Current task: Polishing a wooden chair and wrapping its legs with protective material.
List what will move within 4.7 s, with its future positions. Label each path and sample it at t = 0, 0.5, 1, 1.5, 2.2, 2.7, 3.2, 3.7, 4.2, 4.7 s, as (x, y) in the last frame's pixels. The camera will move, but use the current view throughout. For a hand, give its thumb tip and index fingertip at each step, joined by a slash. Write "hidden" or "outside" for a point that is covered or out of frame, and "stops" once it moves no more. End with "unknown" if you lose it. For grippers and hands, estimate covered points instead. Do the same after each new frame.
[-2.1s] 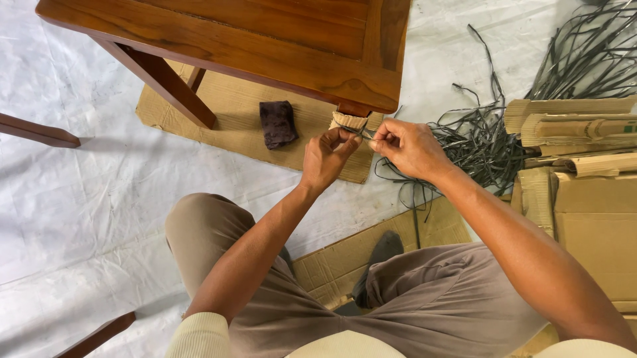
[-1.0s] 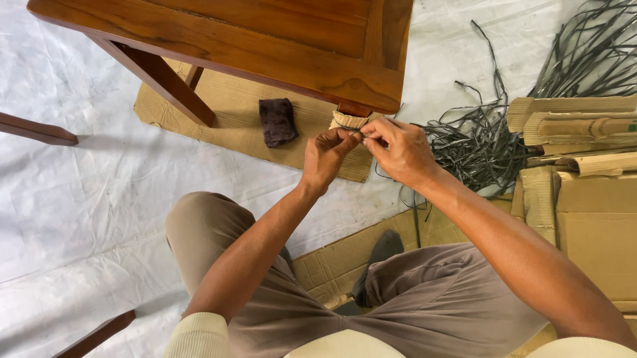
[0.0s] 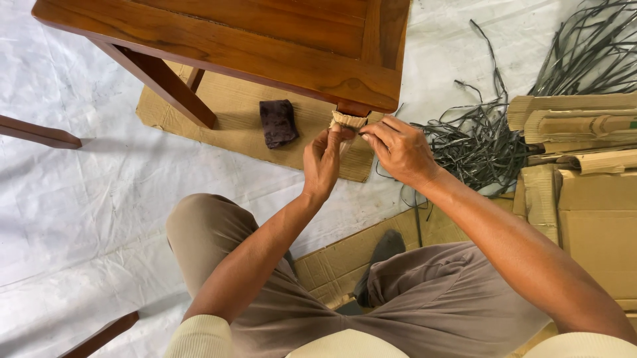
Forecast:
left hand: (341, 128)/(351, 136) (353, 133)/(354, 135) (352, 135)/(352, 136) (360, 143)/(353, 137) (357, 141)/(350, 143) (348, 135)/(344, 136) (349, 136)/(345, 135) stops
right hand: (367, 137)/(366, 132) (365, 136)/(370, 133) (366, 135)/(365, 130) (368, 139)/(366, 134) (376, 128)/(378, 126) (377, 121)/(380, 119) (373, 137)/(375, 137) (385, 119)/(384, 117) (375, 125)/(376, 117) (372, 125)/(372, 123)

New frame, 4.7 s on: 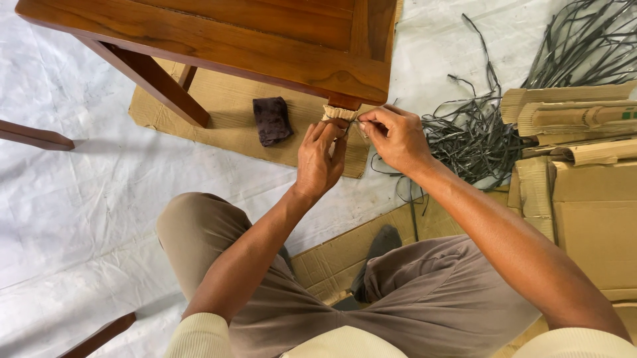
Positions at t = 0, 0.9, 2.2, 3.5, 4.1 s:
left hand: (342, 139)/(341, 136) (345, 144)/(345, 140) (342, 134)/(350, 120) (339, 131)/(342, 120) (339, 131)/(340, 120)
right hand: (362, 123)/(363, 120) (359, 131)/(355, 130) (355, 135)/(352, 126) (353, 130)/(355, 127) (351, 130)/(352, 125)

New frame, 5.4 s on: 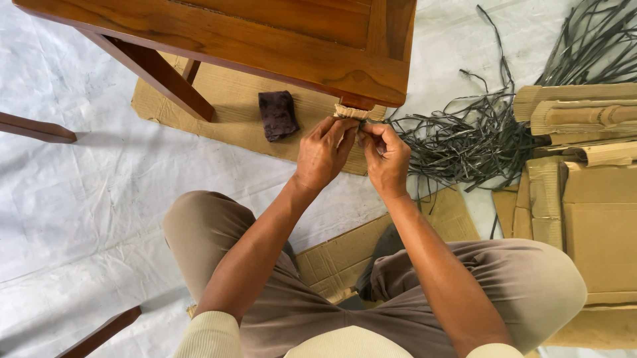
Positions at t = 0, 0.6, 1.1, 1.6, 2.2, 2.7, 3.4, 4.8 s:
left hand: (353, 130)/(353, 122) (355, 129)/(353, 121) (356, 129)/(355, 131) (359, 124)/(360, 133) (359, 125)/(360, 132) (373, 153)/(361, 147) (357, 200)/(356, 185) (388, 156)/(393, 156)
right hand: (362, 134)/(362, 130) (360, 138)/(365, 140) (361, 140)/(364, 139) (358, 141)/(363, 141) (357, 143)/(363, 145) (362, 163)/(363, 157) (409, 178)/(419, 173) (427, 128)/(422, 148)

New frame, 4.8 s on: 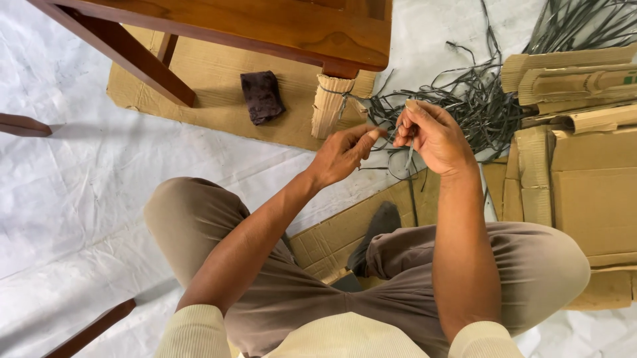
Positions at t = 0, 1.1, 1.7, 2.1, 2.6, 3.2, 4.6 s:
black plastic tie strip: (408, 144) (369, 140) (342, 135) (343, 127) (349, 102) (356, 111) (335, 128)
left hand: (377, 134)/(383, 135) (357, 143)/(350, 144) (339, 132)/(335, 131) (323, 118)/(318, 120) (312, 93)/(308, 96) (319, 87)/(331, 85) (332, 130)/(329, 129)
right hand: (415, 104)/(411, 124) (391, 108)/(387, 109) (344, 141)/(340, 133) (352, 131)/(351, 137) (388, 98)/(387, 105) (356, 81)/(358, 83) (342, 134)/(341, 142)

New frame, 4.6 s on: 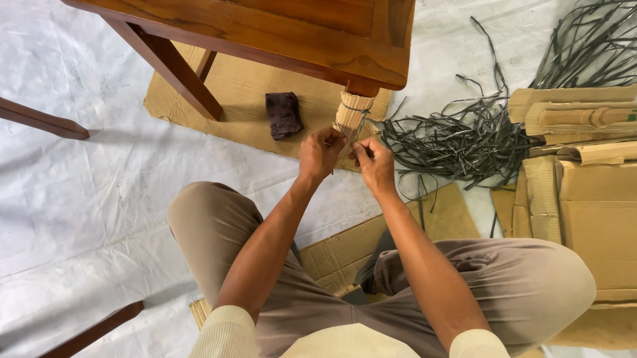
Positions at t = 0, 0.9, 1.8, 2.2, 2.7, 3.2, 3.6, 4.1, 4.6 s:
left hand: (345, 139)/(342, 138) (356, 139)/(356, 143) (361, 149)/(359, 146) (355, 144)/(353, 141) (346, 127)/(348, 136) (351, 132)/(354, 137) (354, 136)/(355, 133) (354, 140)/(352, 136) (353, 141)/(347, 141)
right hand: (355, 144)/(353, 151) (366, 145)/(364, 147) (364, 136)/(366, 133) (368, 137)/(364, 131) (364, 134)/(365, 131) (362, 132)/(366, 130) (364, 134)/(365, 133) (367, 141)/(363, 133) (369, 127)/(374, 127)

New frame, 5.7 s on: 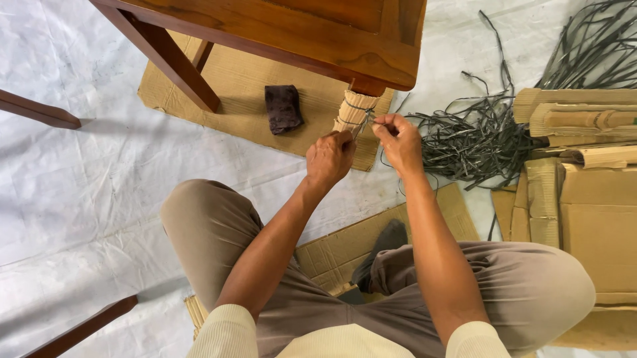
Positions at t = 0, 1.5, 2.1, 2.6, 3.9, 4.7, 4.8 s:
left hand: (355, 142)/(351, 144) (353, 131)/(350, 128) (352, 130)/(351, 130) (352, 129)/(350, 129) (349, 132)/(347, 129) stops
right hand: (377, 125)/(379, 123) (368, 136)/(364, 130) (365, 131)/(367, 129) (363, 132)/(364, 127) (362, 134)/(363, 130) (379, 121)/(385, 122) (379, 121)/(384, 123)

